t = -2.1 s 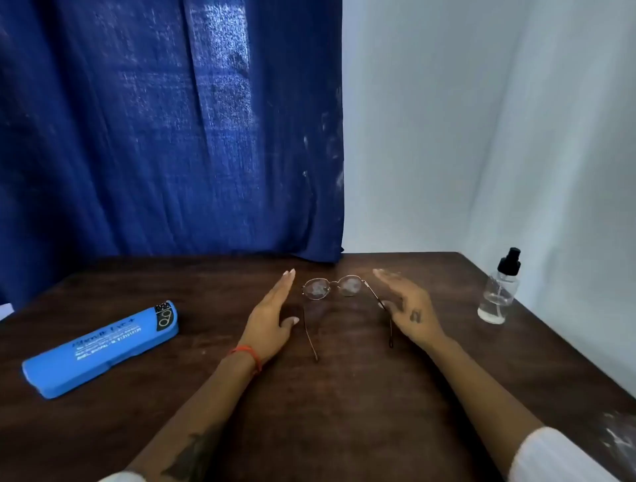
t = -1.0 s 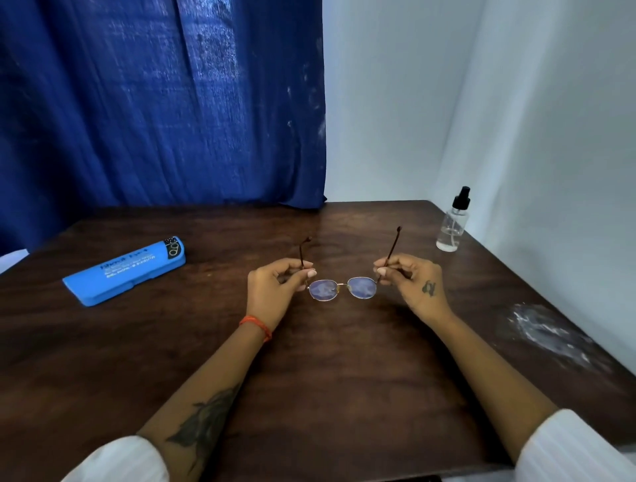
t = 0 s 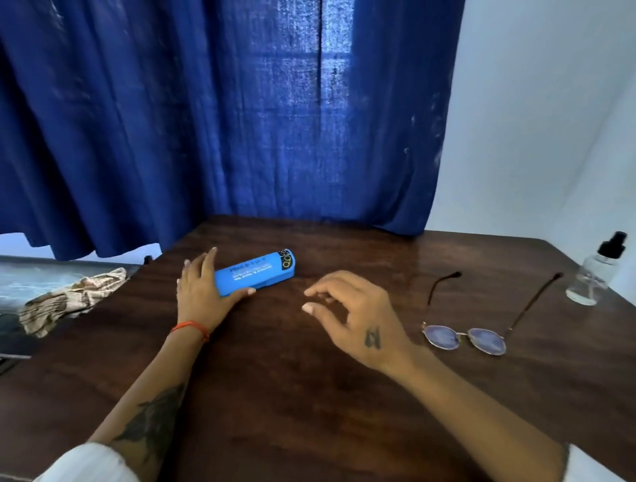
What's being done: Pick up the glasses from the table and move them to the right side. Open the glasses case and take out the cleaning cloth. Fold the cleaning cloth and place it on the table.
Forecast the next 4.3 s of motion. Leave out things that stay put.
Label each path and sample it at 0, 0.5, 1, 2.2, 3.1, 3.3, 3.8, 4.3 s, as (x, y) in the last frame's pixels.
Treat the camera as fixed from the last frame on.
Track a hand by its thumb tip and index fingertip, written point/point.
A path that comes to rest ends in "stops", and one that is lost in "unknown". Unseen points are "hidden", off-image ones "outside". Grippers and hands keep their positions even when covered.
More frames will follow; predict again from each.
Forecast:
blue glasses case: (246, 274) (284, 287) (324, 311) (334, 319) stops
yellow cleaning cloth: hidden hidden hidden (308, 334) (435, 375) (449, 389) (458, 403) (433, 411)
left hand: (253, 290)/(214, 251) (274, 310)/(260, 273) (314, 340)/(301, 296) (325, 359)/(298, 283) (342, 343)/(325, 313) (445, 396)/(415, 329) (437, 389)/(435, 380) (367, 386)/(402, 391)
right hand: (306, 302)/(310, 292) (280, 315)/(274, 276) (343, 334)/(323, 307) (324, 339)/(319, 323) (436, 335)/(428, 337) (437, 352)/(436, 362) (484, 426)/(471, 405) (508, 436)/(465, 441)

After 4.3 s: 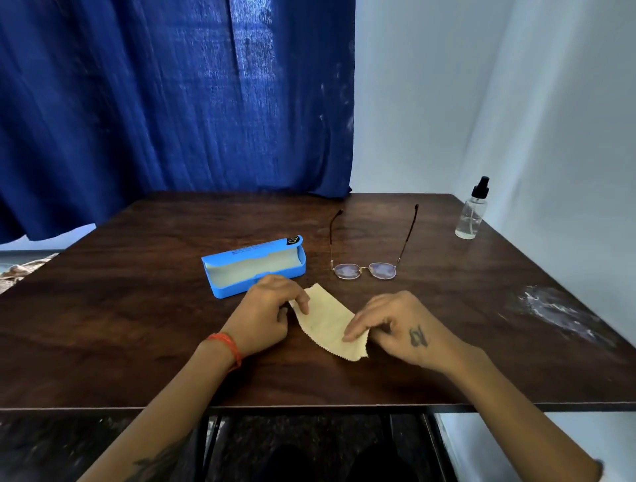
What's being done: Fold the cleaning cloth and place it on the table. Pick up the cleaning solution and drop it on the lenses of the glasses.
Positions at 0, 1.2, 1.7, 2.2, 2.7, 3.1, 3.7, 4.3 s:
yellow cleaning cloth: (330, 322) (321, 316) (323, 322) (321, 312) (339, 316) stops
clear spray bottle with black cap: (472, 210) (472, 210) (472, 210) (472, 210) (472, 210) (472, 210) (469, 206) (460, 229)
left hand: (278, 311)/(304, 310) (316, 335)/(325, 327) (305, 319)/(304, 306) (307, 304)/(306, 301) (320, 292)/(328, 269) (340, 267)/(319, 222) (334, 269)/(338, 237) (344, 267)/(346, 265)
right hand: (376, 326)/(344, 334) (344, 326)/(335, 324) (334, 312)/(332, 302) (329, 300)/(327, 293) (356, 297)/(352, 294) (460, 200)/(473, 180) (460, 208)/(489, 175) (452, 215)/(490, 184)

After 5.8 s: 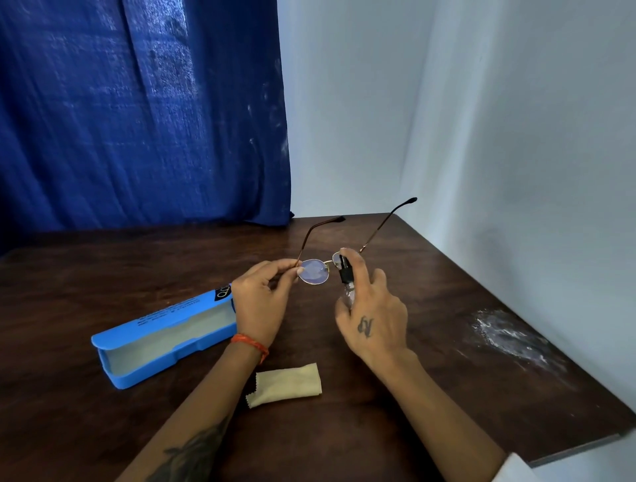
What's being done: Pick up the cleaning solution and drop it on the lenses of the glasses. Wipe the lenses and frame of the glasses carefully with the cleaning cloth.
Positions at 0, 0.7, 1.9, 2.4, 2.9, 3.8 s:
thin metal-framed glasses: (330, 262) (323, 259) (318, 268) (319, 280) (321, 289) (323, 289)
yellow cleaning cloth: (286, 384) (286, 384) (286, 384) (295, 358) (303, 301) (306, 303)
clear spray bottle with black cap: (350, 285) (396, 277) stops
left hand: (299, 267)/(295, 257) (290, 264)/(287, 255) (288, 266)/(285, 258) (289, 274)/(287, 266) (286, 294)/(288, 283) (290, 291)/(287, 281)
right hand: (343, 296)/(345, 245) (374, 260)/(412, 225) (286, 362)/(277, 337) (290, 354)/(284, 344) (290, 312)/(292, 291) (301, 313)/(301, 300)

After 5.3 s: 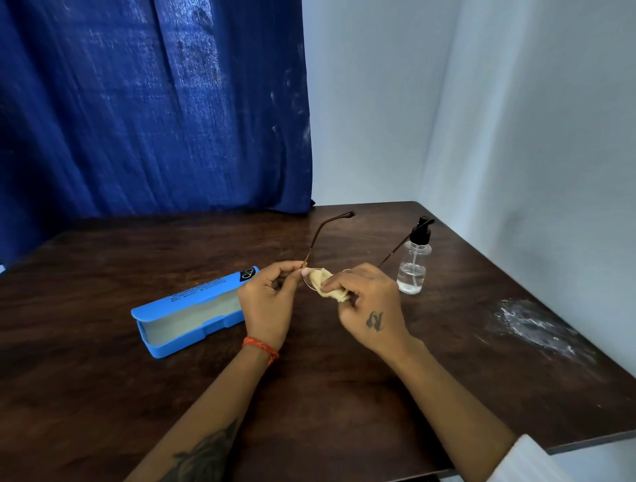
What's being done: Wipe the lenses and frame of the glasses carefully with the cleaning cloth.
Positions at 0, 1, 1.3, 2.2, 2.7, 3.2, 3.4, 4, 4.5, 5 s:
thin metal-framed glasses: (340, 273) (340, 265) (338, 270) (335, 270) (337, 276) (338, 274) (335, 271) (323, 264) (327, 267) (323, 272)
yellow cleaning cloth: (327, 284) (328, 272) (319, 265) (319, 280) (346, 256) (320, 286) (319, 271) (348, 269) (371, 260) (367, 262)
left hand: (303, 270)/(302, 258) (307, 268)/(308, 259) (305, 269)/(307, 258) (303, 268)/(303, 257) (299, 265)/(297, 252) (302, 266)/(301, 253) (296, 264)/(296, 252) (283, 255)/(281, 246) (302, 255)/(290, 239) (330, 268)/(323, 258)
right hand: (345, 295)/(324, 283) (329, 286)/(326, 270) (324, 289)/(319, 268) (324, 290)/(327, 281) (349, 261)/(347, 245) (331, 294)/(313, 284) (333, 284)/(322, 271) (342, 263)/(346, 260) (362, 253)/(366, 253) (358, 256)/(360, 254)

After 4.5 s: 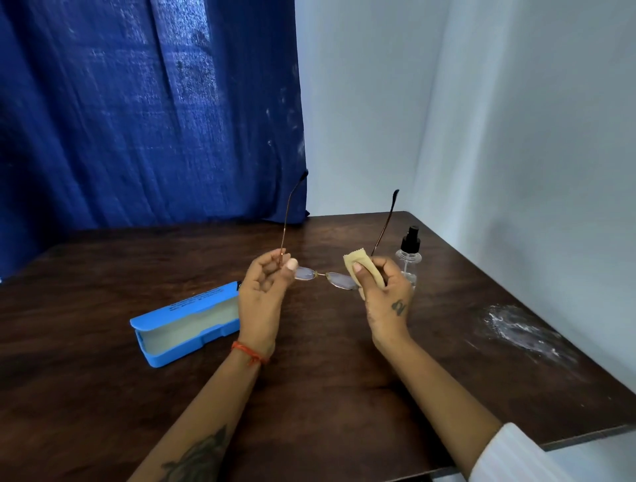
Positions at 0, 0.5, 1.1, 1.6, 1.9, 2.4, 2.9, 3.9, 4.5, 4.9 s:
thin metal-framed glasses: (322, 275) (318, 280) (311, 275) (306, 277) stops
yellow cleaning cloth: (364, 268) (359, 270) (325, 279) (324, 278) (331, 280) (329, 287) (324, 290) (325, 286) (328, 279) (333, 279)
left hand: (298, 264)/(286, 249) (325, 277)/(318, 267) (315, 275)/(316, 265) (309, 272)/(310, 264) stops
right hand: (355, 262)/(359, 262) (351, 265)/(353, 263) (331, 289)/(325, 279) (335, 298)/(322, 282) (345, 305)/(333, 290) (342, 308)/(324, 299) (330, 303)/(316, 292) (333, 305)/(317, 281) (334, 300)/(318, 274) (341, 309)/(326, 289)

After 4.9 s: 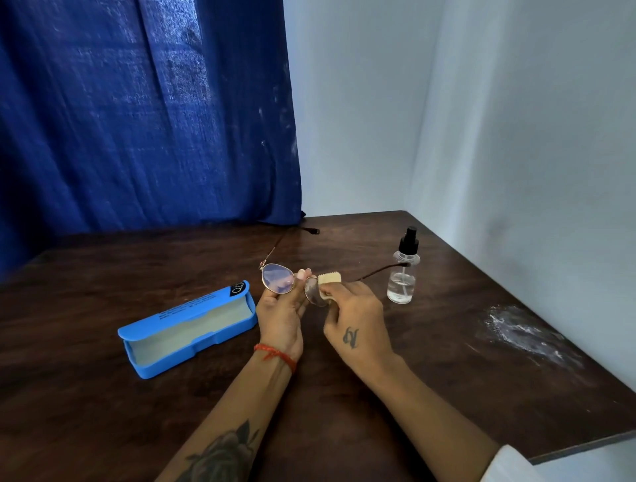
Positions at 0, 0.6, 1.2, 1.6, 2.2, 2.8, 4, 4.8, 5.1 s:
thin metal-framed glasses: (301, 278) (301, 279) (296, 276) (303, 275) (311, 272) (309, 273) (306, 271) (315, 274) (312, 274)
yellow cleaning cloth: (330, 283) (329, 286) (323, 297) (335, 293) (357, 273) (335, 282) (338, 276) (331, 267) (330, 285)
left hand: (304, 278)/(303, 269) (306, 277)/(304, 269) (299, 273)/(295, 267) (304, 269)/(302, 268) (314, 275)/(313, 271) (312, 276)/(312, 274) (308, 270)/(311, 267) (317, 275)/(319, 272) (313, 275)/(316, 273)
right hand: (338, 314)/(323, 293) (337, 311)/(324, 291) (333, 313)/(318, 301) (343, 294)/(330, 276) (359, 272)/(354, 256) (353, 304)/(331, 283) (362, 294)/(338, 278) (352, 287)/(332, 270) (352, 305)/(328, 292)

